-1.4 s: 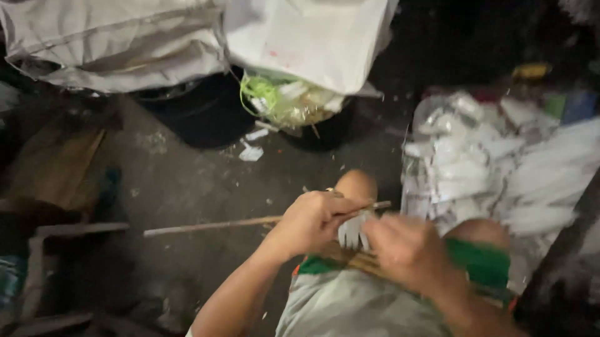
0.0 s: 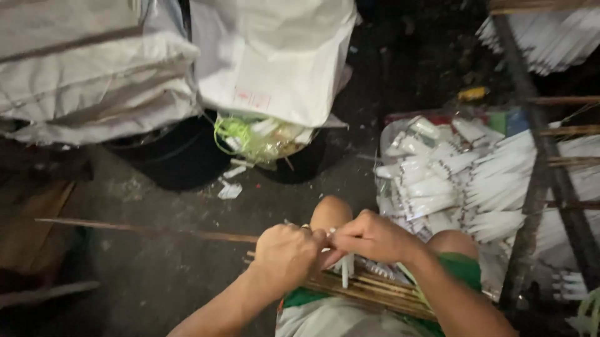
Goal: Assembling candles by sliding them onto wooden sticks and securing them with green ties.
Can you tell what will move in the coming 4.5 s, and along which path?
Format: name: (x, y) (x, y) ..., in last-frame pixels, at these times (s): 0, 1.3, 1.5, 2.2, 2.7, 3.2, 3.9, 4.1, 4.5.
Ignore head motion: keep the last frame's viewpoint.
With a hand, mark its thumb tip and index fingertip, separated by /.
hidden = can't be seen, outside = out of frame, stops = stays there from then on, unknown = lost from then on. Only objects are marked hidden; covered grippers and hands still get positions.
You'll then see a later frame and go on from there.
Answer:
bunch of white candles: (345, 264) (358, 241) (332, 247) (307, 249) (314, 252) (317, 252) (312, 258) (325, 255) (326, 258)
green plastic tie: hidden (350, 181) (312, 195) (320, 217) (320, 200) (331, 209) (322, 221) hidden hidden
left hand: (341, 251)/(310, 249) (360, 306)/(352, 305) (319, 239)/(320, 226) (300, 215)/(315, 213) (323, 208)/(334, 216) (329, 215)/(336, 212) (322, 218)/(319, 233) (321, 222)/(324, 216) (310, 228)/(316, 227)
right hand: (337, 240)/(342, 254) (369, 221)/(365, 220) (339, 231)/(332, 231) (331, 211)/(334, 183) (327, 211)/(328, 212) (333, 201)/(332, 196) (327, 229)/(329, 230) (334, 210)/(330, 220) (323, 229)/(331, 232)

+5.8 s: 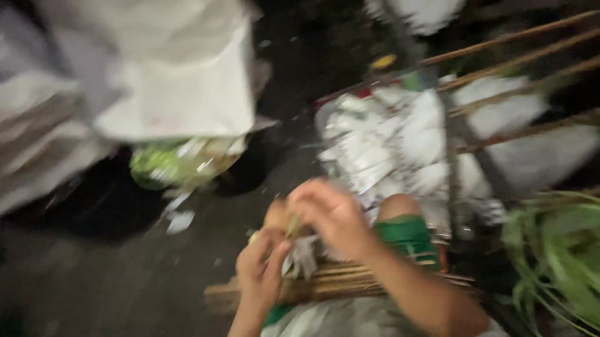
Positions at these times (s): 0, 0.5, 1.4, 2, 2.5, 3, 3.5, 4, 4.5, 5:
bunch of white candles: (302, 256) (298, 235) outside hidden hidden hidden hidden hidden hidden hidden
green plastic tie: (292, 226) (303, 195) outside hidden hidden hidden hidden hidden hidden hidden
wooden hanging rod: (511, 37) (511, 37) (511, 37) (483, 3) (492, 18) (497, 23) (505, 28) (512, 36) (502, 21) hidden
left hand: (286, 242)/(286, 244) (301, 210)/(312, 203) (312, 197)/(301, 196) (315, 194)/(304, 193) (313, 193)/(303, 194) (312, 193)/(298, 202) (312, 192)/(307, 189) (313, 192)/(305, 195) (317, 191)/(305, 195) (301, 213)/(295, 201)
right hand: (300, 204)/(293, 202) (310, 219)/(301, 212) outside (431, 36)/(443, 23) (424, 71)/(427, 66) (488, 50)/(489, 51) (528, 40)/(524, 37) (552, 35)/(544, 38) (499, 35)/(500, 25) (373, 140)/(376, 145)

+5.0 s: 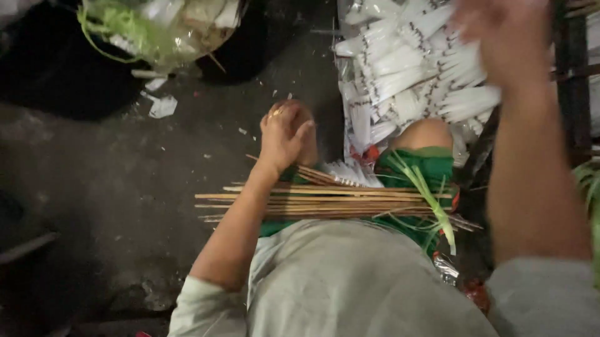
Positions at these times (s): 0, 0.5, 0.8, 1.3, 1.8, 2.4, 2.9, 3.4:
bundle of wooden sticks: (323, 201) (320, 201) (316, 202) (302, 205) (277, 203) (297, 142) (301, 191) (222, 110)
bunch of green plastic ties: (428, 197) (428, 197) (428, 197) (419, 190) (430, 191) (429, 223) stops
left hand: (310, 122)/(303, 105) (312, 188)/(318, 182) (323, 217)/(326, 186) (308, 218)/(320, 190) (291, 217)/(300, 197) (295, 190)/(300, 179) (279, 209)/(292, 208) (273, 188)/(273, 174)
right hand: (442, 33)/(439, 41) (448, 198)/(446, 190) (452, 222)/(450, 217) (429, 212)/(438, 196) (434, 225)/(446, 208) (441, 224)/(452, 208) (534, 184)/(437, 176) (332, 248)/(325, 204)

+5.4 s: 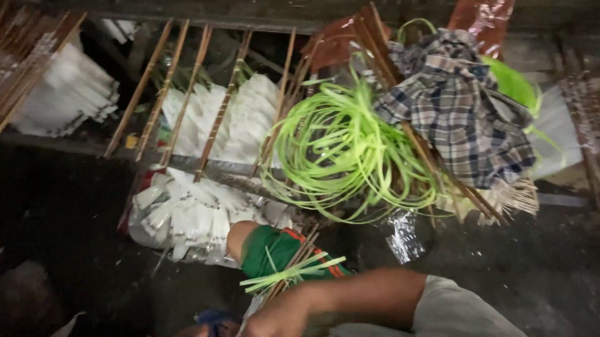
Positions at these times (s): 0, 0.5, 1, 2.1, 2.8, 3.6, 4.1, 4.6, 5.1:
bundle of wooden sticks: hidden (269, 310) (124, 332) hidden hidden hidden hidden hidden hidden
bunch of green plastic ties: (291, 273) (291, 273) (291, 273) (291, 273) (276, 281) (262, 288) (258, 290) (212, 314) (189, 333)
green plastic tie: hidden hidden hidden hidden hidden hidden hidden (245, 288) (227, 306)

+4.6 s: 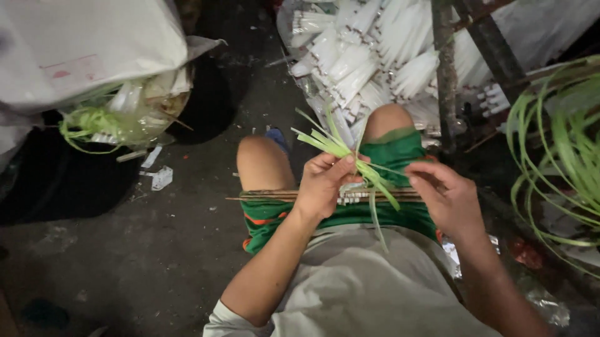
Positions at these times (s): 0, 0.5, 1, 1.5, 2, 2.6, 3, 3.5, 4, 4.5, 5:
bunch of green plastic ties: (345, 157) (323, 151) (243, 147) (304, 128) outside hidden hidden hidden hidden hidden hidden
green plastic tie: (387, 169) (367, 167) (431, 138) hidden hidden hidden (416, 156) (422, 153) hidden hidden hidden
thin wooden stick: (352, 193) (352, 193) (352, 193) (352, 193) (352, 193) (352, 193) (347, 194) (295, 195) (123, 314) outside outside
bunch of white candles: (333, 183) (333, 183) (333, 183) (333, 183) (333, 183) (333, 183) (335, 183) (303, 178) (255, 209) (272, 200) (273, 202)
left hand: (354, 157)/(357, 155) (332, 152)/(331, 153) (242, 144)/(240, 153) (321, 127)/(323, 132) outside (333, 161)/(327, 165) (310, 187)/(308, 195) (277, 187)/(259, 188) (221, 225)/(209, 229) (243, 225)/(237, 221) (242, 212)/(237, 193)
right hand: (411, 178)/(410, 164) (391, 175)/(383, 173) (480, 170)/(472, 170) (477, 204)/(474, 209) (453, 218)/(442, 219) (451, 200)/(445, 198) (452, 160)/(460, 143) (441, 143)/(437, 141) (347, 128)/(344, 124) (251, 170)/(241, 170) (274, 169)/(266, 169)

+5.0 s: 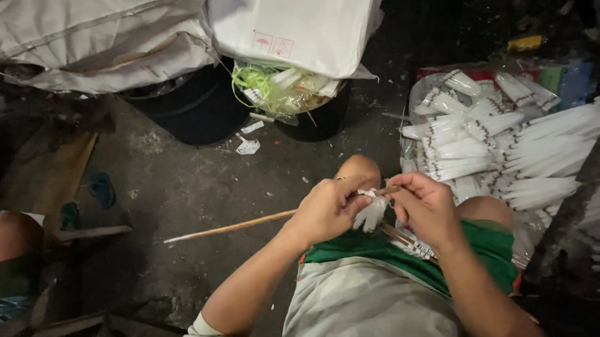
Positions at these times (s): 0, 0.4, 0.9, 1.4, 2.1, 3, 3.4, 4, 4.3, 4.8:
green plastic tie: hidden hidden hidden hidden hidden hidden hidden (396, 168) (376, 165) (379, 173)
thin wooden stick: (281, 215) (275, 214) (264, 207) (253, 213) (180, 189) (423, 265) hidden hidden hidden hidden
bunch of white candles: (370, 212) (369, 205) (367, 206) (366, 205) (376, 217) (407, 206) (362, 208) (361, 210) (364, 210) hidden
left hand: (371, 199)/(372, 185) (370, 192)/(381, 181) (365, 211)/(376, 201) (367, 202)/(344, 197) (367, 211)/(339, 203) (391, 235)/(372, 238) (358, 171)/(369, 174) (364, 173)/(374, 183) (375, 171)/(384, 178) (366, 177)/(375, 179)
right hand: (395, 187)/(389, 183) (395, 210)/(390, 201) (388, 192)/(393, 198) (384, 197)/(384, 186) (395, 207)/(391, 214) (439, 189)/(433, 187) (374, 196)/(370, 190) (413, 151)/(423, 125) (381, 170)/(383, 175) (387, 160)/(388, 167)

